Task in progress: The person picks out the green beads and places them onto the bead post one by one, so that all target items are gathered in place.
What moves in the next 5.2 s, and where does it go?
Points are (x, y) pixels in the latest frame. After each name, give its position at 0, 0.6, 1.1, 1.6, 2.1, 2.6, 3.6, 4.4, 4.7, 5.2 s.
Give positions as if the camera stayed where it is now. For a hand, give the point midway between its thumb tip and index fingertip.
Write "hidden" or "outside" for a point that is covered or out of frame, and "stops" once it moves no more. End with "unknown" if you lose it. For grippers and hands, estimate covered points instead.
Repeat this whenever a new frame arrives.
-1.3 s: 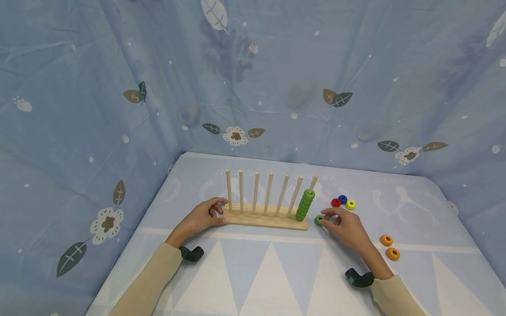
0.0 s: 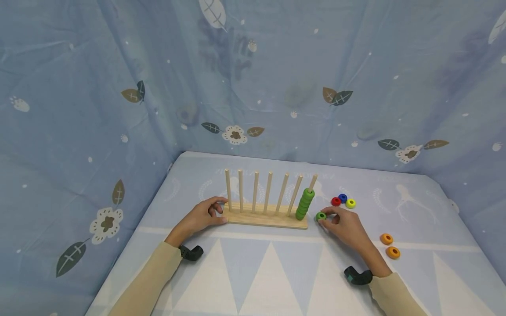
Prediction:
green bead: (321, 217) (324, 212) (325, 210) (327, 206) (327, 203) (328, 200) (329, 193) (331, 187) (331, 186) (332, 182)
right hand: (319, 219) (322, 214) (323, 211) (325, 208) (325, 204) (325, 201) (327, 195) (330, 189) (330, 187) (330, 184)

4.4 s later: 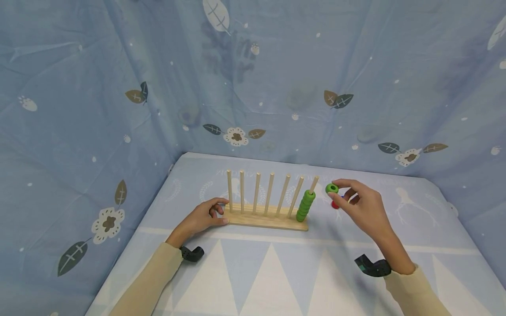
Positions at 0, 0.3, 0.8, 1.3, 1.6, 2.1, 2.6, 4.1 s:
green bead: (332, 189) (332, 187) (333, 184) (332, 181) (331, 179) (327, 176) (322, 174) (311, 189)
right hand: (331, 190) (331, 188) (332, 186) (330, 182) (329, 180) (327, 178) (321, 177) (316, 179)

